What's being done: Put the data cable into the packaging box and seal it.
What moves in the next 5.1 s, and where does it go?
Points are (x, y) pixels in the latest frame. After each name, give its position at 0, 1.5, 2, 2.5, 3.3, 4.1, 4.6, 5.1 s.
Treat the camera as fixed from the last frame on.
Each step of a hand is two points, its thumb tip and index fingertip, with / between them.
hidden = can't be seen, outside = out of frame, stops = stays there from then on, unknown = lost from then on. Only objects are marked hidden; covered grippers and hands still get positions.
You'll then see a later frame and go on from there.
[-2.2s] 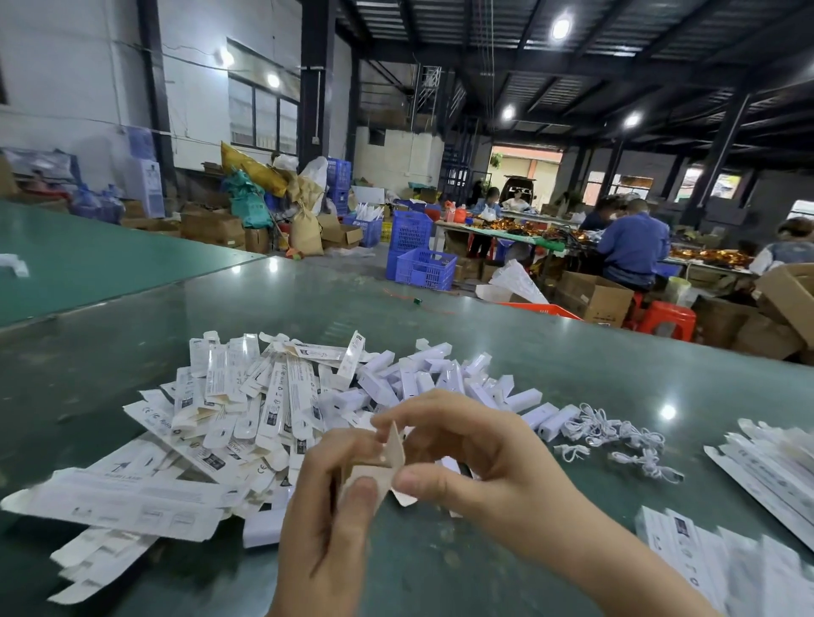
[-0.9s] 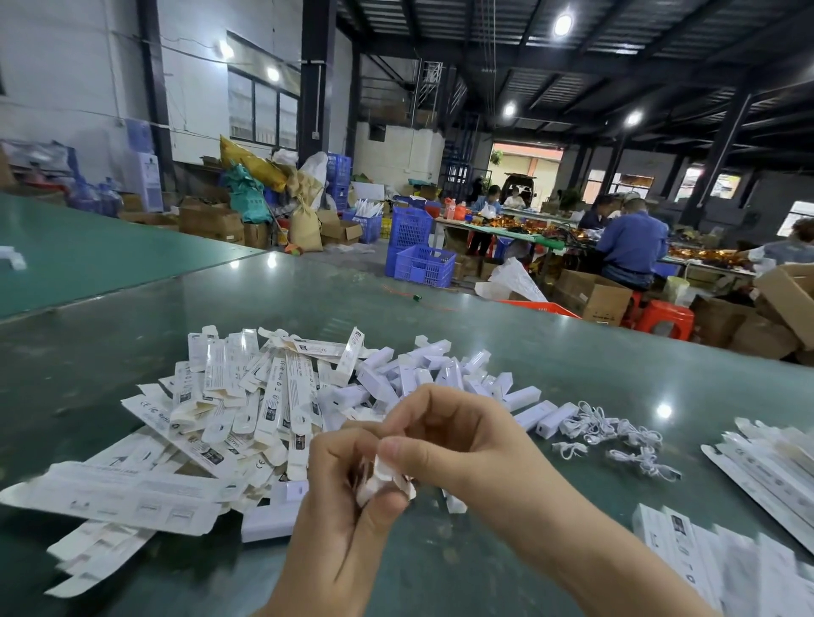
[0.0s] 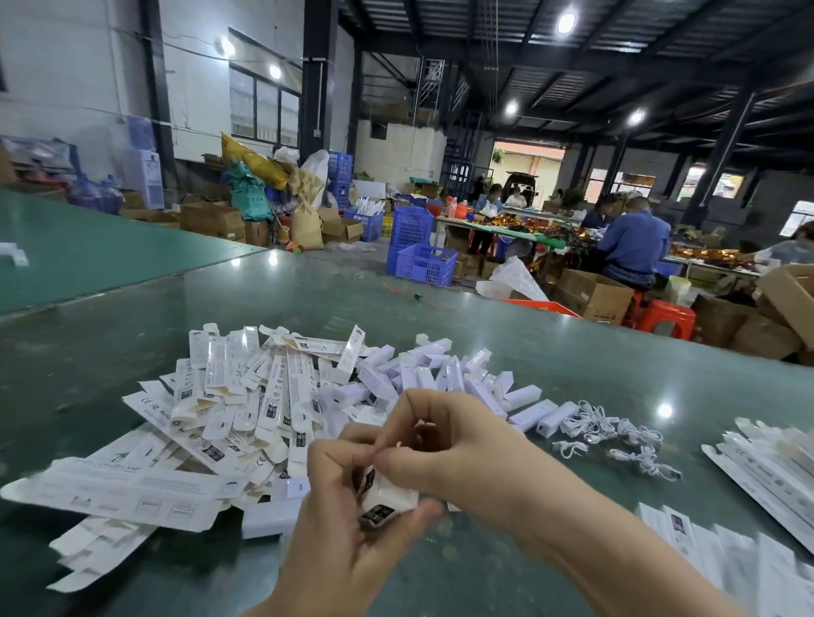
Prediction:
white packaging box: (385, 499) (390, 510) (398, 488) (404, 471) (398, 486) (369, 526) (381, 538) (399, 544)
white light bar: hidden (526, 448) (526, 448) (526, 448) (521, 407) (568, 475) (565, 479) (405, 395)
left hand: (442, 500)/(385, 448) (441, 524)/(376, 476) unknown
right hand: (369, 468)/(385, 465) (376, 472)/(355, 442) unknown

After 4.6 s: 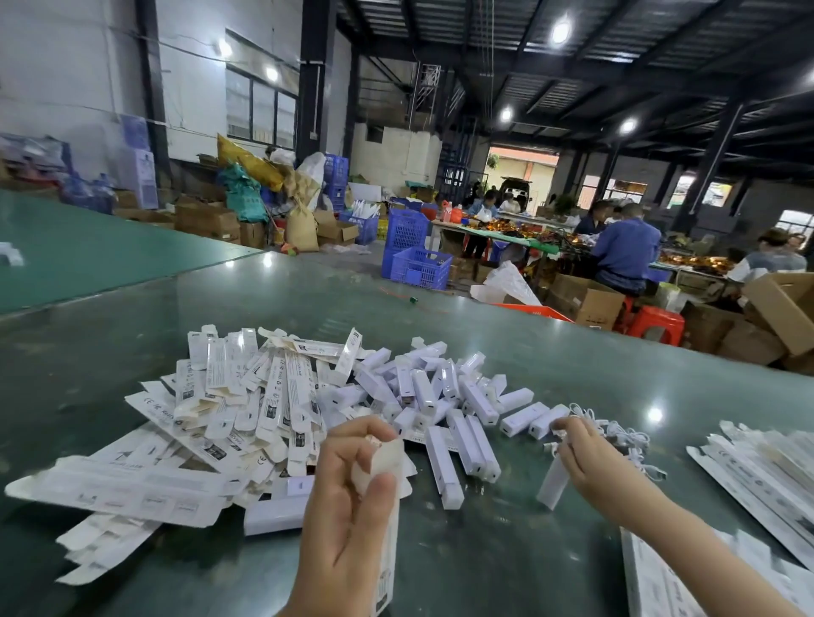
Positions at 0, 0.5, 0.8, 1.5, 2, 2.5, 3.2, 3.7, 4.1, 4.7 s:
white packaging box: (385, 528) (401, 535) (403, 538) (401, 540) (379, 528) (379, 525) (390, 516) (405, 490) (402, 486) (395, 498)
white light bar: (556, 478) (414, 394) (427, 396) (425, 426) (385, 463) hidden hidden hidden hidden hidden
coiled white data cable: (562, 449) (562, 449) (562, 449) (562, 449) (562, 449) (562, 449) (555, 453) (480, 396) (415, 395) (401, 452)
left hand: (395, 459)/(396, 459) (393, 453)/(417, 452) (428, 465)/(423, 496) (404, 505)/(423, 443) (373, 461)/(383, 436) (375, 461)/(387, 435) (403, 483)/(396, 436) (434, 494)/(428, 439) (429, 503)/(419, 436) (433, 496)/(413, 423)
right hand: (562, 440)/(551, 420) (437, 357)/(426, 325) (445, 353)/(430, 320) (419, 376)/(369, 328) (364, 437)/(355, 439) (546, 391)/(540, 389) (535, 470)/(538, 438) (463, 379)/(452, 391) (408, 402)/(423, 403) (385, 465)/(373, 441)

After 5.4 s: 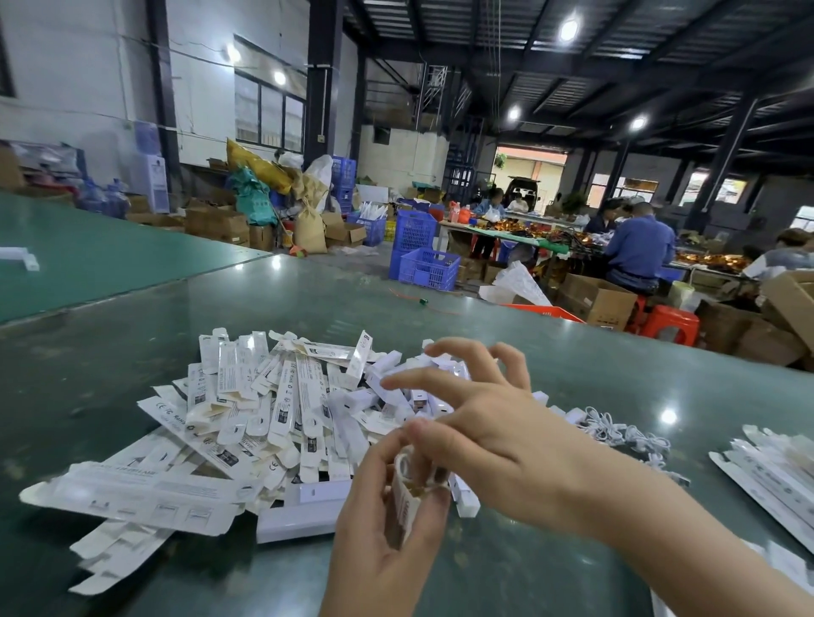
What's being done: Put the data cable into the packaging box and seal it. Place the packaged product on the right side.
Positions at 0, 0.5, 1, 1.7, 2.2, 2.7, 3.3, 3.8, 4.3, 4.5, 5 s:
white packaging box: (410, 506) (414, 502) (421, 531) (426, 524) (428, 522) (425, 531) (521, 521) (745, 571) stops
left hand: (445, 492)/(433, 433) (448, 503)/(430, 436) (431, 483)/(430, 471) (460, 519)/(443, 456) (480, 531)/(451, 434) (476, 533)/(454, 469) (416, 520)/(440, 459) (413, 502)/(424, 474) (381, 510)/(374, 458) (383, 511)/(365, 448) (383, 495)/(365, 436)
right hand: (403, 418)/(434, 500) (393, 433)/(398, 464) (428, 463)/(402, 438) (411, 460)/(396, 470) (412, 467)/(402, 469) (407, 475)/(382, 473) (498, 384)/(471, 390) (680, 509)/(676, 507) (596, 472)/(589, 449) (433, 460)/(445, 462) (397, 484)/(427, 471)

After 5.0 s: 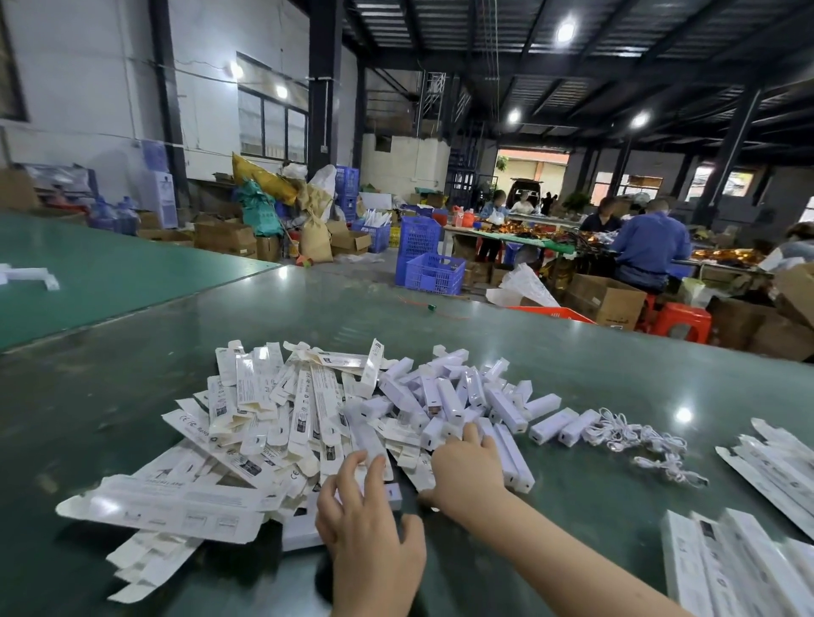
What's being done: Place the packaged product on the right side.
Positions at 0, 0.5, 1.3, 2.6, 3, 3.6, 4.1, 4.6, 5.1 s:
white packaging box: (416, 468) (416, 430) (430, 453) (412, 501) (410, 509) (394, 503) (409, 509) (454, 495) (434, 498)
left hand: (403, 502)/(382, 443) (419, 534)/(374, 454) (472, 524)/(448, 477) (436, 473)/(412, 420) (431, 475)/(416, 424) (410, 458)/(402, 422) (342, 422)/(365, 415) (466, 509)/(445, 429) (465, 498)/(461, 475)
right hand: (415, 490)/(444, 477) (442, 411)/(451, 407) (412, 447)/(421, 438) (412, 453)/(420, 441) (422, 411)/(406, 415) (405, 430)/(385, 430) (440, 485)/(357, 474) (424, 497)/(426, 507) (626, 449)/(622, 447)

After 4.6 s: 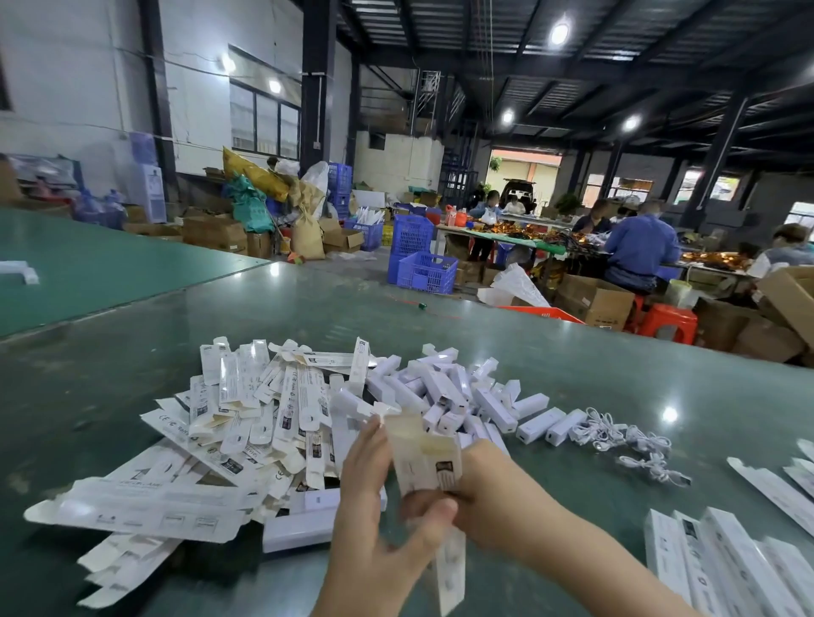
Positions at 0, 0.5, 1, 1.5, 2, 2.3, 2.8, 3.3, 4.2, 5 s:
white packaging box: (435, 496) (414, 502) (405, 511) (407, 506) (419, 522) (416, 515) (422, 518) (422, 516) (420, 512) (425, 507)
white light bar: (565, 426) (565, 426) (564, 422) (519, 416) (444, 407) (456, 397) (456, 398) (446, 408) (420, 454) hidden
coiled white data cable: (640, 463) (621, 459) (583, 517) (583, 517) (583, 517) (583, 517) (583, 517) (583, 517) hidden (558, 493)
left hand: (447, 510)/(429, 429) (447, 499)/(444, 475) (427, 536)/(426, 504) (429, 524)/(411, 461) (434, 530)/(408, 449) (437, 530)/(401, 447) (435, 528)/(423, 474) (434, 530)/(436, 503) (432, 523)/(431, 507) (436, 516)/(431, 499)
right hand: (407, 497)/(409, 508) (610, 448)/(607, 446) (574, 450)/(559, 416) (511, 416)/(498, 396) (469, 387)/(451, 322) (479, 385)/(459, 317) (469, 378)/(442, 312) (451, 392)/(425, 326) (430, 449)/(393, 411) (561, 492)/(554, 495)

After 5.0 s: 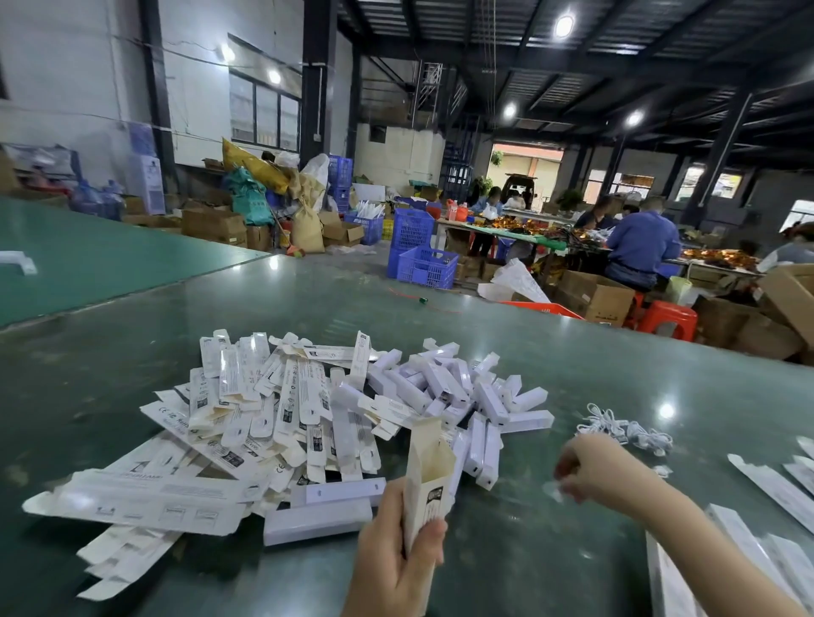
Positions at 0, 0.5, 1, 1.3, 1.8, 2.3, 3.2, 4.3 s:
white packaging box: (429, 502) (431, 507) (427, 507) (429, 519) (427, 505) (414, 501) (417, 516) (417, 519)
coiled white data cable: (560, 489) (448, 431) (434, 428) (430, 471) (428, 471) hidden hidden hidden
left hand: (440, 512)/(433, 494) (444, 522)/(446, 494) (441, 515)/(437, 504) (447, 522)/(442, 500) (443, 520)/(434, 506) (431, 514)/(399, 445) (426, 507)/(410, 451) (429, 516)/(408, 451)
right hand: (563, 487)/(556, 491) (432, 429)/(405, 439) (422, 424)/(394, 411) (436, 474)/(401, 472) (472, 454)/(431, 458) (503, 451)/(429, 446) (426, 451)/(406, 446) (427, 451)/(412, 451)

